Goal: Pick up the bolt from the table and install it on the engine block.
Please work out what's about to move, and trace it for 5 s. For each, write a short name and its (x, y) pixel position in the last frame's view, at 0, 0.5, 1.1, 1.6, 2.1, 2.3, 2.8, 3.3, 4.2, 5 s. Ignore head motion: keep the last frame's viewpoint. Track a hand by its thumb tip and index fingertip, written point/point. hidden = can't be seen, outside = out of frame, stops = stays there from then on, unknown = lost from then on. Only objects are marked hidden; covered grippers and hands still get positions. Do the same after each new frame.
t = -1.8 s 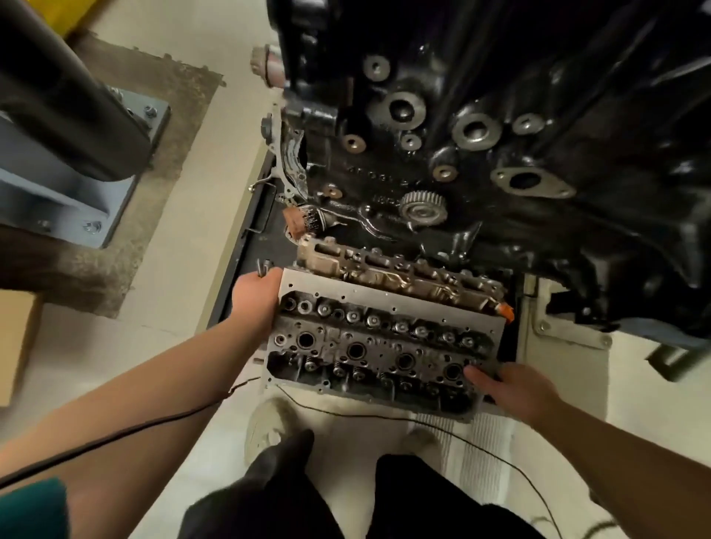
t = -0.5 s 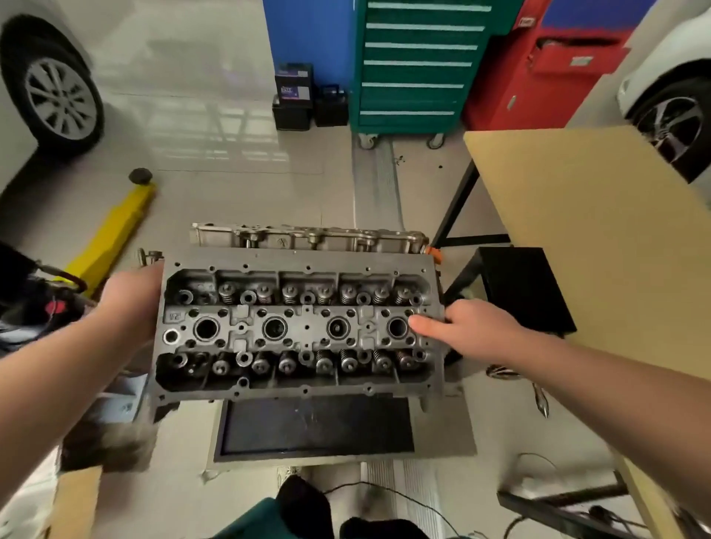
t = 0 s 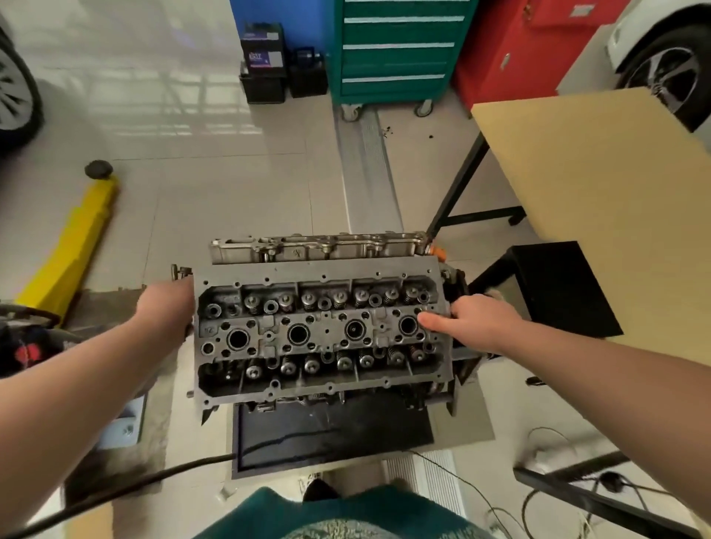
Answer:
long dark head bolt: (187, 272) (198, 278) (205, 222) (423, 277) (459, 265) (443, 275) (426, 273) (425, 274) (420, 283) (420, 283)
long dark head bolt: (176, 272) (189, 276) (181, 223) (403, 275) (331, 330) (333, 333) (229, 315) (206, 300) (222, 275) (203, 287)
left hand: (192, 297)/(196, 296) (209, 293)/(210, 301) (214, 222)/(237, 231) (432, 270)/(441, 304) (362, 360)/(347, 314) (338, 360)/(332, 327) (209, 340)/(218, 321) (180, 293)/(198, 294) (220, 274)/(218, 269) (201, 279)/(194, 274)
right hand: (414, 318)/(456, 335) (405, 299)/(449, 318) (393, 266)/(399, 255) (424, 252)/(421, 245) (459, 252)/(462, 238) (443, 264)/(440, 252) (428, 270)/(420, 256) (429, 273)/(423, 263) (419, 283)/(417, 274) (418, 282)/(416, 276)

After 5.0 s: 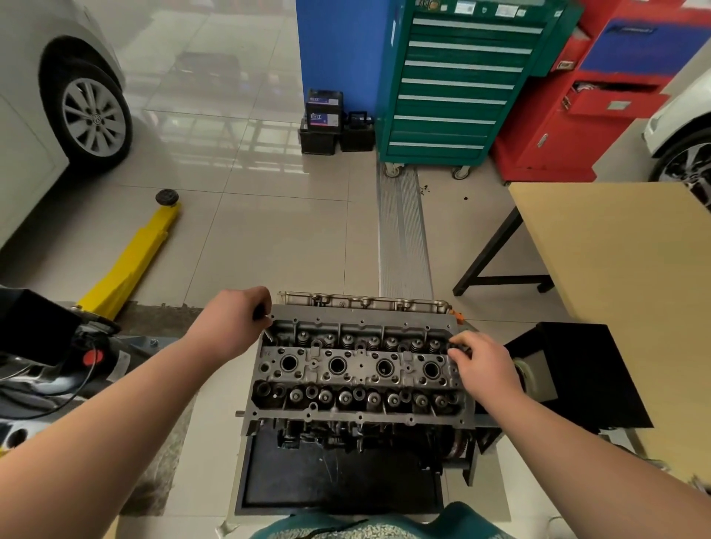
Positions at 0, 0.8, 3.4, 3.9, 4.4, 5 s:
grey aluminium cylinder head: (361, 363) (361, 363) (403, 365) (409, 358) (362, 365) (364, 368)
left hand: (264, 319)/(261, 315) (275, 331)/(277, 319) unknown
right hand: (452, 347)/(450, 341) (452, 349)/(450, 342) (461, 354)/(474, 379) (460, 347)/(473, 374) (459, 344)/(470, 373) (367, 313)/(376, 303)

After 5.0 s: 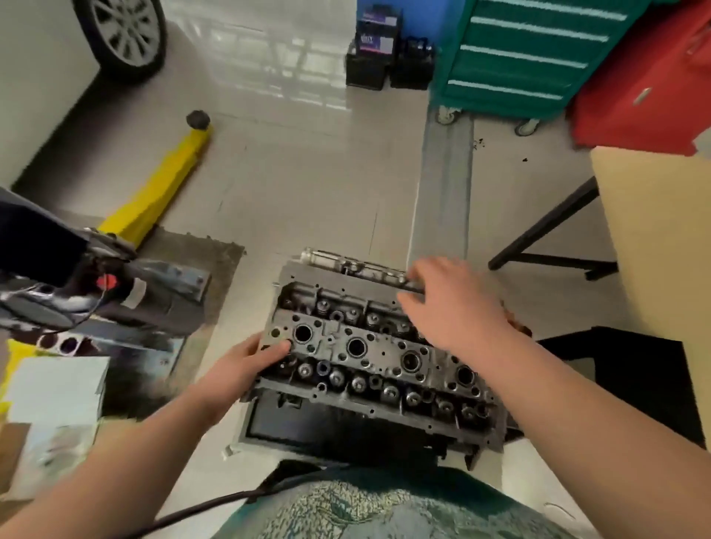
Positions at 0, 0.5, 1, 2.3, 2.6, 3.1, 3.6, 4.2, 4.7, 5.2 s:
grey aluminium cylinder head: (380, 350) (356, 346) (360, 343) hidden hidden hidden hidden hidden hidden (393, 346)
left hand: (293, 347)/(291, 343) (261, 358)/(274, 340) (255, 319)/(261, 311) unknown
right hand: (394, 291)/(407, 278) (264, 282)/(284, 284) (376, 252)/(374, 239) unknown

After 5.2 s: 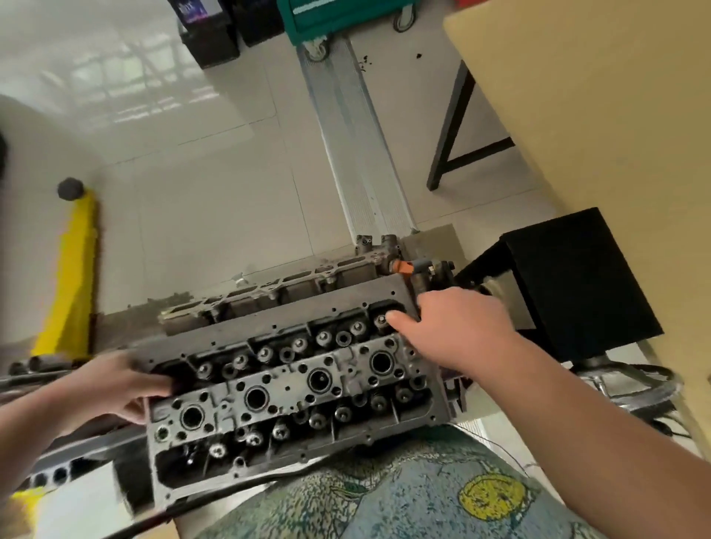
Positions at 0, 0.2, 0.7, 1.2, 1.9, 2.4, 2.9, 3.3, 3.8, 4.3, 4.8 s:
grey aluminium cylinder head: (287, 378) (301, 373) (268, 395) (262, 406) (260, 413) (261, 409) (292, 377) (292, 376) (295, 373) (295, 373) (290, 378)
left hand: (171, 393)/(154, 388) (181, 391)/(170, 383) (161, 396)/(172, 346) (192, 468)/(170, 432) (160, 489)/(184, 448) (177, 477)/(189, 445) (169, 466)/(201, 433) (189, 458)/(207, 445) (195, 455)/(202, 448) (194, 455)/(204, 448) (164, 376)/(154, 353)
right hand: (389, 304)/(423, 321) (280, 279)/(308, 271) (131, 401)/(136, 368) (163, 394)/(161, 381) (160, 396)/(167, 383) (154, 394)/(175, 377) (382, 318)/(377, 293) (393, 330)/(394, 318) (391, 315)/(395, 311) (383, 310)/(396, 311) (395, 310)/(400, 309)

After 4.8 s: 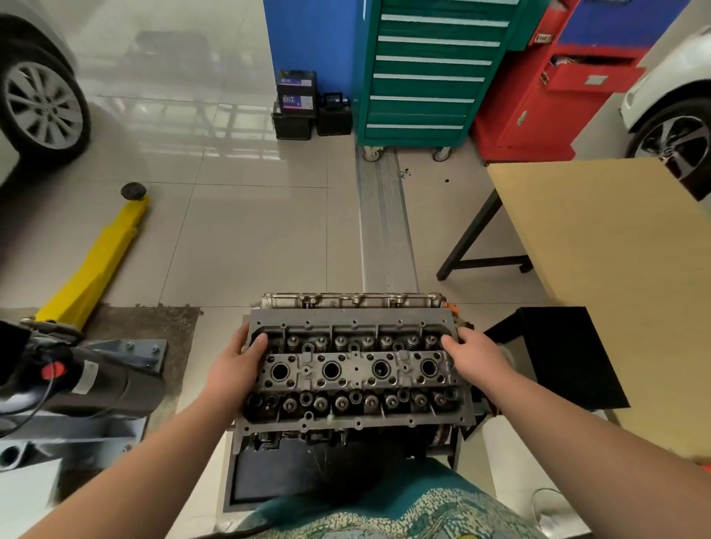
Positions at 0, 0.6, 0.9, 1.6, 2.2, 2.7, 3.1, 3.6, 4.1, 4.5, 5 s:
grey aluminium cylinder head: (355, 363) (357, 366) (360, 365) (316, 333) stops
left hand: (265, 333)/(255, 316) (261, 336)/(257, 316) (257, 337)/(253, 316) (520, 395)/(525, 397) outside outside outside outside outside outside outside
right hand: (444, 332)/(443, 337) (447, 333)/(446, 330) (448, 333)/(446, 331) outside/(622, 519) outside outside outside outside outside outside outside

